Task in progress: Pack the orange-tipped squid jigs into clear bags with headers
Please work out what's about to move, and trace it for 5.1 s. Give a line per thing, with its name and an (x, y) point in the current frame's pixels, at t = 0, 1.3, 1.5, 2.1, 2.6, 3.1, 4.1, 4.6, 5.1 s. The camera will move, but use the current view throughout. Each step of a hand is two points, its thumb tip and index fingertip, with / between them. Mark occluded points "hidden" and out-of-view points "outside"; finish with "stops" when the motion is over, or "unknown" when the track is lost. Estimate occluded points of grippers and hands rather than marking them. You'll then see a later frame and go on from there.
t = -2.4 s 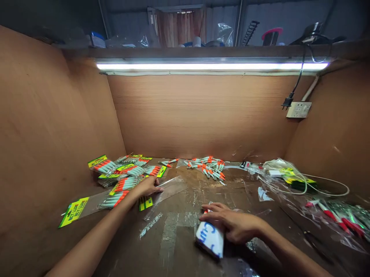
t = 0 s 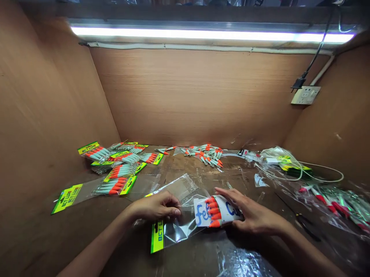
white cardboard sleeve with blue lettering: (219, 211) (214, 211) (211, 213) (208, 214) (209, 214) (206, 215) (167, 166) (154, 142) (165, 149)
bunch of orange-tipped squid jigs: (216, 212) (207, 210) (201, 206) (201, 213) (202, 214) (196, 214) hidden hidden hidden
clear bag with yellow-green header: (177, 228) (173, 203) (178, 208) (177, 207) (180, 208) (177, 209) (177, 187) (180, 168) (181, 170)
left hand: (181, 213)/(181, 216) (201, 228)/(198, 228) (203, 224)/(201, 226) (195, 230)/(200, 198) (200, 236)/(206, 202) (203, 240)/(206, 195) (171, 170)/(173, 156) (181, 159)/(172, 137) (174, 149)/(164, 138)
right hand: (237, 224)/(218, 191) (226, 226)/(215, 189) (220, 229)/(210, 193) (218, 240)/(208, 199) (215, 235)/(209, 201) (210, 237)/(205, 203) (218, 162)/(221, 132) (243, 144)/(246, 117) (246, 143)/(246, 121)

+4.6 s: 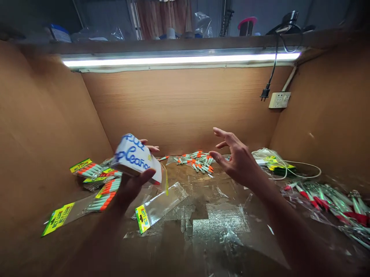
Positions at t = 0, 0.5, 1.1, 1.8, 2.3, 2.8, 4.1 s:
white cardboard sleeve with blue lettering: (137, 158) (149, 163) (133, 154) (174, 185) (180, 184) (178, 177) (193, 168)
clear bag with yellow-green header: (161, 179) (166, 181) (157, 171) (179, 216) (188, 219) hidden (189, 208)
left hand: (161, 171)/(155, 152) (156, 162)/(149, 153) (159, 163)/(144, 143) (170, 184)/(184, 172) (195, 204)/(196, 193) unknown
right hand: (215, 153)/(215, 130) (219, 151)/(217, 133) (214, 157)/(210, 140) (193, 167)/(191, 151) (175, 191)/(174, 166) (175, 190)/(178, 162) (195, 164)/(195, 151)

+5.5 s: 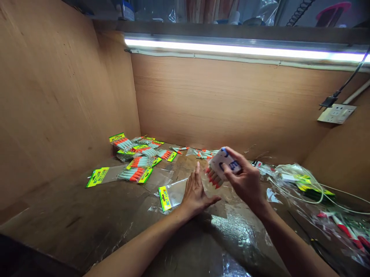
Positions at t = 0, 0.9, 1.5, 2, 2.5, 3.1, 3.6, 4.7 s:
white cardboard sleeve with blue lettering: (223, 165) (237, 169) (250, 212) (255, 216) (254, 215) (254, 215) (260, 206) (249, 217)
bunch of orange-tipped squid jigs: (216, 177) (229, 178) (243, 214) (243, 218) (241, 217) (240, 213) (249, 202) (236, 214)
clear bag with yellow-green header: (210, 200) (216, 192) (206, 184) (209, 187) (209, 187) (216, 196) (212, 198) (208, 203)
left hand: (221, 198)/(201, 164) (216, 203)/(208, 174) (202, 183)/(202, 179) (237, 205)/(238, 206) (235, 202)/(237, 202) (237, 214)/(240, 197) (206, 198)/(211, 195) (219, 216)/(218, 203)
right hand: (227, 166)/(228, 149) (243, 166)/(245, 157) (266, 230)/(253, 197) (263, 233)/(252, 202) (261, 232)/(252, 202) (262, 233)/(252, 202) (269, 223)/(261, 196) (257, 234)/(250, 204)

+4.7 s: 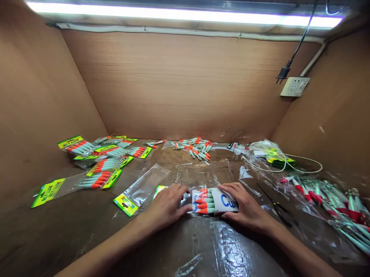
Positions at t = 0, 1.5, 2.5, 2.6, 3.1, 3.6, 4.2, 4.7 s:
white cardboard sleeve with blue lettering: (219, 201) (211, 203) (206, 193) (198, 183) (153, 150) (146, 146) (168, 175) (178, 164)
bunch of orange-tipped squid jigs: (206, 201) (199, 196) hidden hidden hidden hidden (167, 211) (170, 204)
clear bag with yellow-green header: (178, 197) (176, 201) (176, 199) (171, 197) (154, 175) (155, 167) (168, 215) (168, 212)
left hand: (190, 207)/(189, 194) (206, 216)/(203, 215) (206, 216)/(202, 180) (199, 200)/(194, 174) (162, 170)/(161, 152) (151, 158)/(155, 141) (146, 169)/(181, 170) (154, 166)/(184, 176)
right hand: (226, 215)/(219, 188) (217, 219)/(206, 199) (200, 208)/(191, 196) (186, 196)/(175, 178) (196, 150)/(194, 127) (201, 147)/(198, 127) (161, 157)/(163, 144) (175, 148)/(177, 140)

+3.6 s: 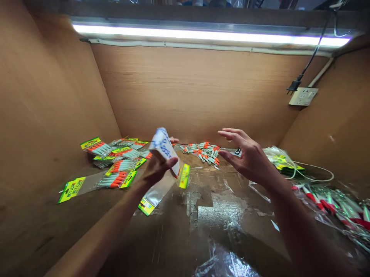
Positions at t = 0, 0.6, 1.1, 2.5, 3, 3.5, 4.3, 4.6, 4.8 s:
white cardboard sleeve with blue lettering: (165, 150) (184, 178) (193, 168) (247, 173) stops
bunch of orange-tipped squid jigs: hidden (188, 212) (187, 206) (198, 192) (198, 192) (195, 194) (195, 195) (192, 193) (194, 190)
clear bag with yellow-green header: (176, 169) (188, 215) (186, 213) (196, 198) (196, 197) (194, 198) (192, 201) (190, 199) (192, 196)
left hand: (175, 161)/(174, 145) (167, 171)/(197, 173) (172, 169)/(200, 179) (197, 188)/(194, 188) (197, 188)/(193, 186) (194, 186)/(192, 188) (192, 186)/(191, 187) (194, 184)/(190, 186) (193, 181)/(190, 184)
right hand: (221, 153)/(219, 135) (181, 160)/(181, 148) (194, 152)/(194, 145) (205, 169)/(200, 171) (198, 177)/(200, 178) (195, 179)/(196, 179) (194, 177)/(194, 179) (196, 174)/(197, 177) (198, 168)/(199, 163)

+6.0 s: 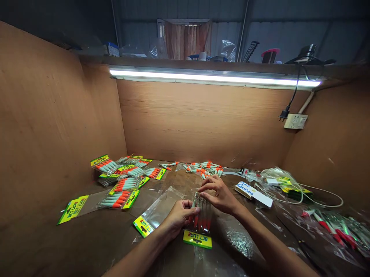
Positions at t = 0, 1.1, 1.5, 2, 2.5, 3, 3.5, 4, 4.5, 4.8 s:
bunch of orange-tipped squid jigs: (201, 214) (202, 215) (200, 215) (201, 213) (199, 212) (196, 214) (198, 209) (198, 210) (201, 209) (199, 226)
clear bag with yellow-green header: (199, 220) (200, 222) (198, 221) (200, 218) (198, 218) (195, 217) (196, 215) (196, 214) (198, 215) (195, 229)
left hand: (201, 209)/(196, 210) (201, 207)/(198, 210) (200, 207)/(197, 209) (203, 214)/(199, 211) (200, 209)/(198, 212) (199, 208)/(195, 213) (201, 205)/(198, 205) (199, 203)/(198, 204) (200, 203)/(200, 203) (201, 212)/(201, 214)
right hand: (202, 194)/(199, 193) (201, 195)/(197, 194) (201, 195)/(196, 193) (202, 193)/(200, 193) (199, 196)/(199, 198) (194, 200)/(195, 202) (199, 194)/(200, 195) (199, 195)/(199, 198) (203, 192)/(201, 194) (205, 197)/(201, 195)

